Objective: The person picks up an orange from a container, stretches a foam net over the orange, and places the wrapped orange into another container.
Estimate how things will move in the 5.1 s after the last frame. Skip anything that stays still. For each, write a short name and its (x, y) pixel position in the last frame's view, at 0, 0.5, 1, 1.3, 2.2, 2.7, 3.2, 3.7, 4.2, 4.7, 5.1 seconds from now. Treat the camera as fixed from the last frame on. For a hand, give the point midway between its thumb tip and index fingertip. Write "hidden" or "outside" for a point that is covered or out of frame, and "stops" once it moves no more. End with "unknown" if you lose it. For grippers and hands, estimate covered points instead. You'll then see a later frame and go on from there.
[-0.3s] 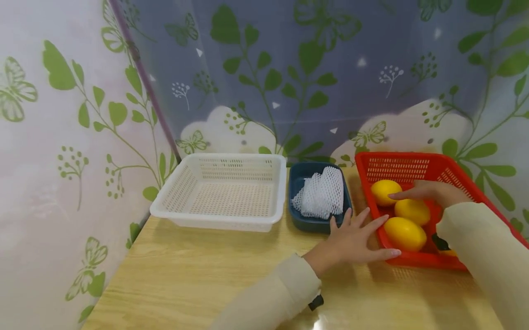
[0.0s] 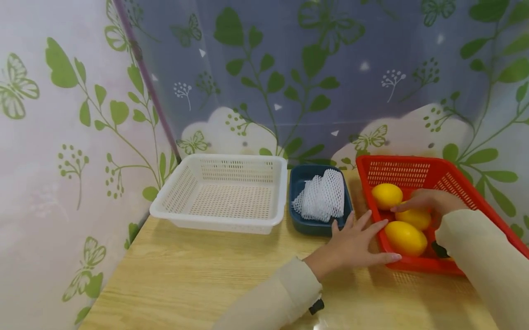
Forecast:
orange: (414, 217) (413, 216) (421, 208) (415, 200) (379, 199) (343, 228) (329, 243) (326, 246) (323, 252) stops

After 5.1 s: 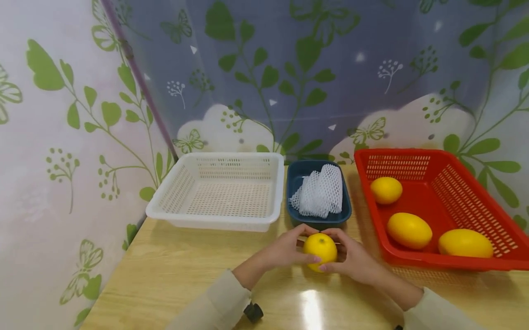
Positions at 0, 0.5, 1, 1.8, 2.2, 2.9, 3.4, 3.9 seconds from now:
right hand: (318, 245) (318, 244) (319, 244) (328, 206) (323, 196) stops

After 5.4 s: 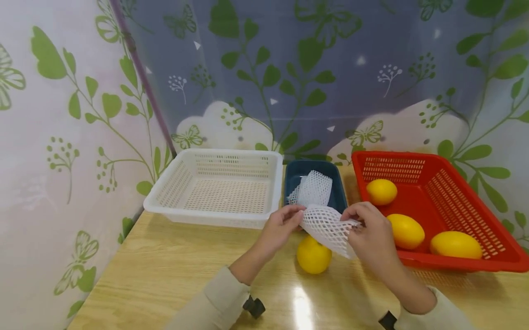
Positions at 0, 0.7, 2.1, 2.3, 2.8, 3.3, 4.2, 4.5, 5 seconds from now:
orange: (314, 255) (314, 255) (314, 255) (314, 255) (314, 255) (313, 255) (313, 239) (313, 230) (312, 211)
white foam net sleeve: (328, 228) (326, 232) (317, 235) (319, 240) (314, 242) (313, 241) (311, 227) (310, 219) (308, 199)
left hand: (303, 209) (302, 211) (304, 230) (303, 232) (298, 238) (297, 242) (297, 226) (299, 215) (296, 199)
right hand: (342, 221) (349, 194) (327, 223) (328, 226) (327, 232) (326, 237) (325, 222) (324, 212) (322, 198)

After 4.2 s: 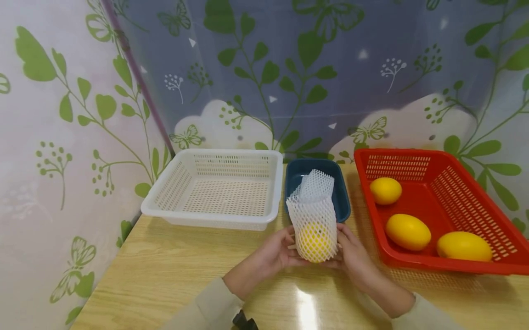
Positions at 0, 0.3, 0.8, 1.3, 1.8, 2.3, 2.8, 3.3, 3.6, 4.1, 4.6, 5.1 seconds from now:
orange: (315, 242) (314, 232) (313, 213) (310, 215) (310, 218) (310, 218) (311, 215) (314, 215) (313, 215) (307, 213) (308, 215) (313, 217)
white foam net sleeve: (312, 229) (311, 220) (309, 201) (308, 203) (307, 207) (307, 206) (308, 205) (310, 205) (309, 205) (307, 211) (308, 216) (313, 218)
left hand: (298, 228) (300, 216) (297, 200) (293, 199) (294, 199) (294, 200) (293, 198) (294, 198) (291, 195) (291, 195) (293, 200) (292, 204)
right hand: (327, 223) (326, 213) (324, 199) (324, 201) (323, 202) (322, 203) (322, 200) stops

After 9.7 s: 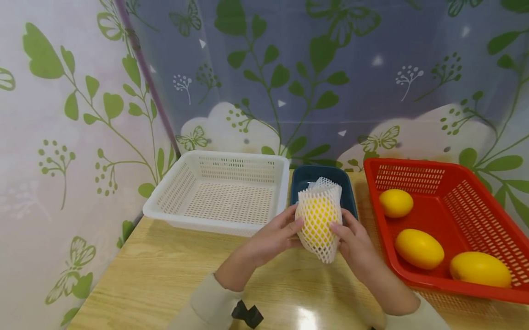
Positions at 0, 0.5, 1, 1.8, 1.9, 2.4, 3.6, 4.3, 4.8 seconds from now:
orange: (319, 219) (317, 227) (317, 228) (316, 231) (317, 230) (318, 231) (294, 203) (221, 174) (185, 167)
white foam net sleeve: (319, 224) (317, 229) (317, 229) (316, 234) (317, 232) (319, 234) (294, 204) (221, 173) (185, 167)
left hand: (305, 209) (308, 218) (307, 218) (305, 223) (305, 222) (307, 218) (284, 195) (216, 169) (184, 161)
right hand: (326, 213) (320, 214) (320, 213) (324, 218) (323, 217) (324, 218) (320, 195) (263, 207) (268, 208)

